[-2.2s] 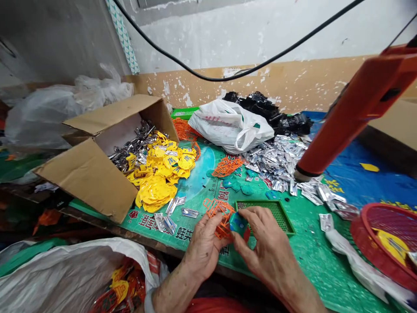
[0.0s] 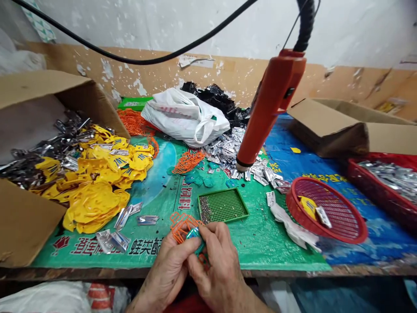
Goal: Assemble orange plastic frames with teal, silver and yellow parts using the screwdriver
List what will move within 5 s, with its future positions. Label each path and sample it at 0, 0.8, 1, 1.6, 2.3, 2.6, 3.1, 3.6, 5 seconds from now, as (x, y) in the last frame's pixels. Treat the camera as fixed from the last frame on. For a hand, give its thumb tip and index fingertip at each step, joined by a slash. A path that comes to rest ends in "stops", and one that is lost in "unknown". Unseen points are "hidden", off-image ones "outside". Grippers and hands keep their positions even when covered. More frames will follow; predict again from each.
orange plastic lattice frame: (185, 231) (196, 251) (197, 251) (215, 252) (216, 250) (215, 250) (215, 247) (213, 247) (217, 246)
teal plastic cap: (195, 238) (197, 247) (199, 249) (216, 251) (217, 248) (218, 248) (218, 245) (216, 245) (221, 246)
orange corded electric screwdriver: (269, 111) (233, 108) (266, 134) (292, 164) (288, 164) (288, 167) (298, 181) (260, 226) (291, 208)
left hand: (203, 236)/(202, 223) (205, 247)/(203, 234) (207, 250)/(206, 239) (224, 253)/(224, 244) (224, 249)/(224, 239) (225, 250)/(224, 242) (224, 250)/(222, 238) (225, 253)/(225, 239) (230, 262)/(228, 240)
right hand: (195, 252)/(192, 230) (205, 142)/(213, 126) (230, 162)/(238, 158) (247, 183)/(253, 183) (246, 183)/(253, 184) (244, 184)/(250, 185) (260, 192)/(276, 165) (245, 232)/(266, 181) (256, 221)/(277, 171)

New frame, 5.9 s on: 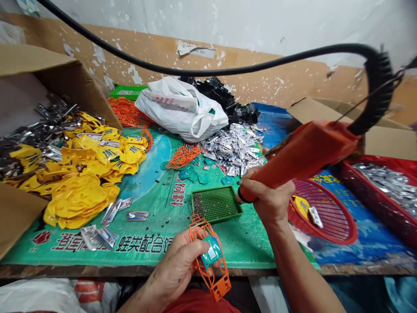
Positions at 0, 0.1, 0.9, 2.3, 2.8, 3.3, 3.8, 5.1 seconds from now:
orange plastic lattice frame: (209, 256) (210, 255) (209, 248) (201, 249) stops
teal plastic cap: (210, 251) (211, 251) (211, 244) (205, 245) (207, 246) (207, 248) (206, 246) (204, 243)
orange corded electric screwdriver: (296, 159) (295, 158) hidden (284, 187) (284, 194) (286, 194) (291, 200) (298, 206)
left hand: (214, 242)/(214, 245) (214, 243)/(215, 245) (211, 235)/(212, 235) (211, 239)/(214, 231) (210, 238)/(214, 241) (212, 239)/(218, 245) (209, 239)/(214, 233) (208, 245)/(205, 230)

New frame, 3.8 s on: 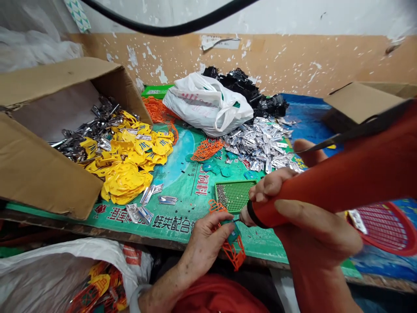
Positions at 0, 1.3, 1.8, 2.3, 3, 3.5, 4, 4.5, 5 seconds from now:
orange corded electric screwdriver: (339, 181) (343, 193) (339, 202) (344, 208) (345, 151) (332, 156) (334, 158) (351, 153) (332, 179)
left hand: (235, 225)/(238, 221) (233, 230)/(229, 217) (231, 229)/(228, 217) (231, 226)/(226, 219) (238, 228)/(233, 225) (237, 236)/(235, 226) (236, 233)/(233, 224) (235, 233)/(233, 232) (243, 230)/(243, 224)
right hand: (274, 198)/(288, 185) (269, 215)/(274, 209) (265, 220)/(287, 176) (268, 224)/(286, 181) (274, 173)/(282, 174) (270, 175)/(278, 173) (270, 176)/(278, 176) (277, 173)/(287, 173) (277, 197)/(293, 159)

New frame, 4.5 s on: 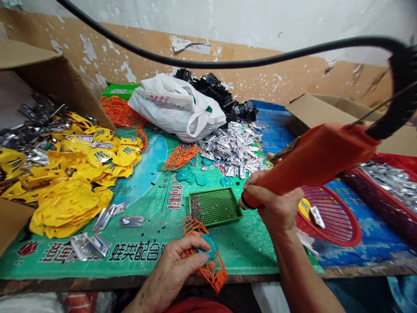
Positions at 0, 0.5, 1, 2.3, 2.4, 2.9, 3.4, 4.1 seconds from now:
orange corded electric screwdriver: (308, 163) (293, 204) (298, 213) (291, 214) (294, 218) (307, 226) (349, 230) (355, 224)
left hand: (208, 255)/(208, 252) (215, 251)/(217, 241) (217, 254)/(218, 258) (216, 253)/(218, 258) (214, 253)/(218, 257) (209, 251)/(215, 253) (212, 259)/(209, 254) (216, 261)/(220, 252)
right hand: (247, 184)/(255, 184) (241, 225)/(256, 178) (240, 238)/(259, 184) (239, 246)/(250, 196) (247, 249)/(260, 181) (258, 246)/(276, 188) (262, 246)/(272, 221) (278, 245)/(292, 195)

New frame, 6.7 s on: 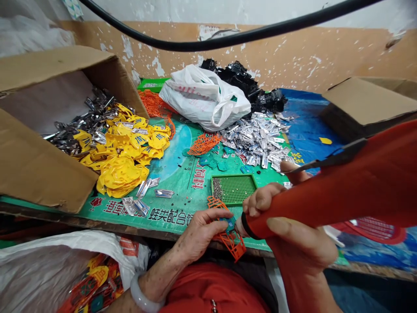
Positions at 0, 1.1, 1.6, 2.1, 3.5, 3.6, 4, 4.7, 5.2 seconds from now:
orange plastic lattice frame: (227, 229) (229, 230) (222, 234) (201, 231) (207, 207) (212, 208) (211, 210) (219, 199) (223, 196)
teal plastic cap: (229, 223) (230, 222) (226, 232) (204, 226) (211, 202) (215, 200) (220, 213) hidden hidden
orange corded electric screwdriver: (336, 190) (338, 198) (334, 134) (331, 76) stops
small silver plate: hidden hidden hidden hidden hidden hidden (254, 229) (222, 210) hidden
left hand: (232, 224)/(234, 216) (232, 225)/(230, 210) (229, 244)/(225, 197) (204, 224)/(209, 203) (209, 198)/(208, 185) (210, 199)/(209, 188) (218, 206)/(214, 187) (221, 225)/(229, 207) (215, 221)/(232, 218)
right hand: (274, 220)/(288, 162) (278, 220)/(298, 160) unknown

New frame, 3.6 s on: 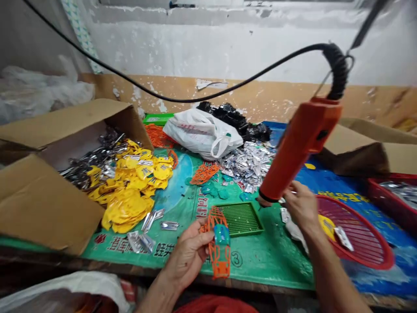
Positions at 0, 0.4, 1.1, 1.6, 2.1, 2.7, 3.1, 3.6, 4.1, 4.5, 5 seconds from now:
orange plastic lattice frame: (219, 242) (218, 244) (224, 232) (228, 229) (230, 234) (230, 237) (226, 236) (234, 239) (229, 237) stops
teal plastic cap: (222, 234) (227, 246) hidden hidden hidden hidden hidden (228, 235) (224, 235) stops
small silver plate: hidden (259, 262) (228, 244) hidden hidden hidden hidden (233, 256) (229, 255) stops
left hand: (217, 233)/(215, 220) (225, 240)/(218, 219) (228, 260)/(234, 240) (223, 256)/(238, 251) (224, 259)/(239, 256) (230, 260)/(240, 255) (221, 263)/(235, 263) (218, 257)/(225, 255) (217, 254)/(225, 260) (220, 253)/(226, 260) (215, 251)/(224, 248)
right hand: (276, 184)/(276, 183) (256, 260)/(260, 253) (232, 246)/(229, 233) (235, 253)/(234, 247) (243, 258)/(237, 251) (243, 261)/(236, 257) (241, 258)/(233, 254) (248, 258)/(241, 255) (242, 258)/(235, 252) stops

